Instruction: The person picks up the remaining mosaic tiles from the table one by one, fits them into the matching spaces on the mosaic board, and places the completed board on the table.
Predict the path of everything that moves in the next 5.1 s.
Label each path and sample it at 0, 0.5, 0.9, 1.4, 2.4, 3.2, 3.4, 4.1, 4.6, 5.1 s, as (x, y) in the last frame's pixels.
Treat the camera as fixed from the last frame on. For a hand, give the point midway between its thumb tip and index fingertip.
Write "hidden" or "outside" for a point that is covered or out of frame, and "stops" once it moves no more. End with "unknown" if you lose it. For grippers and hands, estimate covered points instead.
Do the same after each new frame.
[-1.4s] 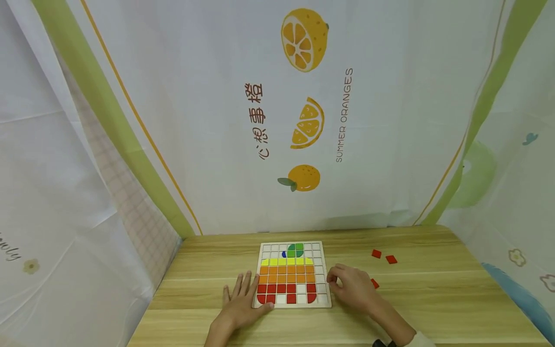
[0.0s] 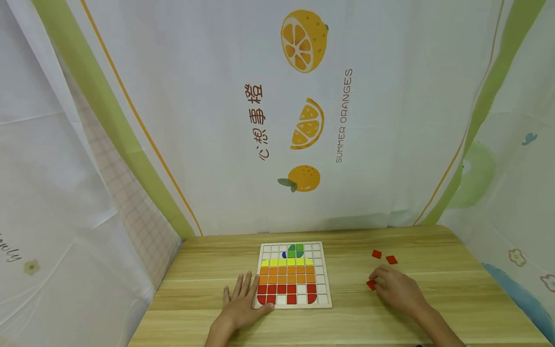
red square mosaic tile: (372, 284) (371, 285) (370, 285) (369, 285) (345, 285) (317, 283) (313, 283) (304, 285) stops
right hand: (370, 287) (369, 291) (369, 293) (368, 293) (344, 291) (315, 289) (312, 288) (301, 290) stops

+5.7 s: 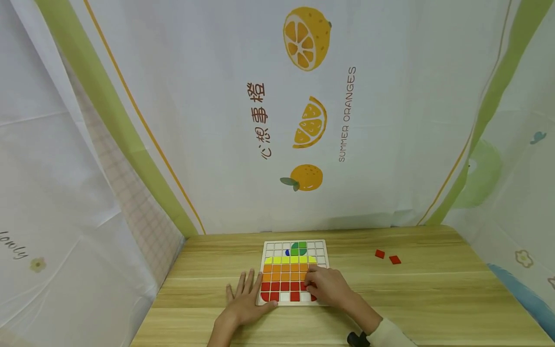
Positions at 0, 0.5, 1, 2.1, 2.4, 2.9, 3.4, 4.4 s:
right hand: (301, 290) (301, 290) (305, 286) (339, 276) (351, 273) (369, 268) (385, 263) (391, 264)

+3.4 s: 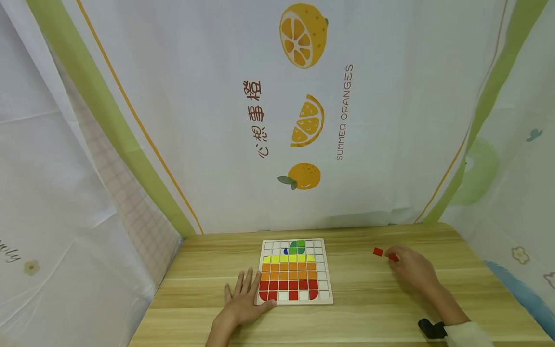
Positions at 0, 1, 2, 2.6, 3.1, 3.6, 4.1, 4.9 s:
red square mosaic tile: (394, 257) (392, 258) (387, 259) (375, 262) (363, 265) (351, 270) (333, 277) (301, 288)
right hand: (383, 261) (390, 262) (384, 265) (371, 268) (359, 270) (346, 274) (329, 281) (297, 291)

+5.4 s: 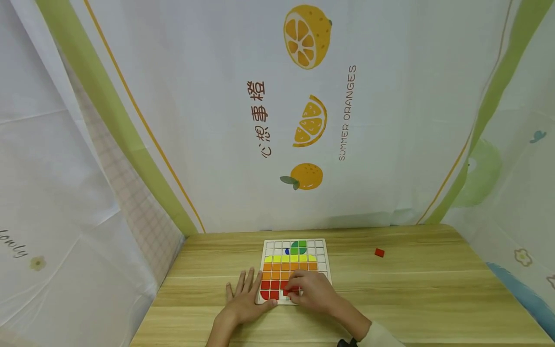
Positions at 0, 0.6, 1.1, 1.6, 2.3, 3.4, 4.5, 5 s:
right hand: (283, 295) (280, 296) (282, 300) (283, 299) (285, 301) (320, 285) (362, 269) (372, 259)

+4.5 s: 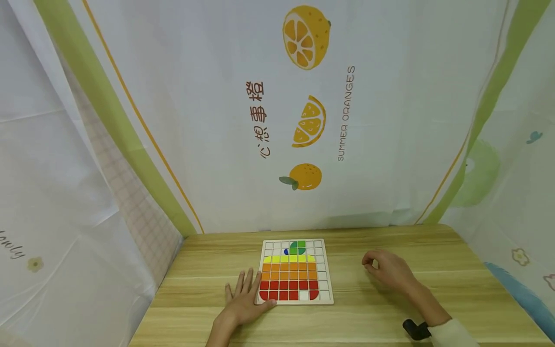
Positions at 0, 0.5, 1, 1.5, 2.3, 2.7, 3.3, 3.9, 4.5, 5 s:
red square mosaic tile: hidden (378, 252) (378, 252) (377, 253) (373, 255) (362, 259) (339, 270) (320, 284) (305, 294) (304, 295)
right hand: (361, 268) (371, 259) (375, 255) (376, 257) (369, 260) (359, 265) (337, 276) (317, 288) (302, 300) (300, 302)

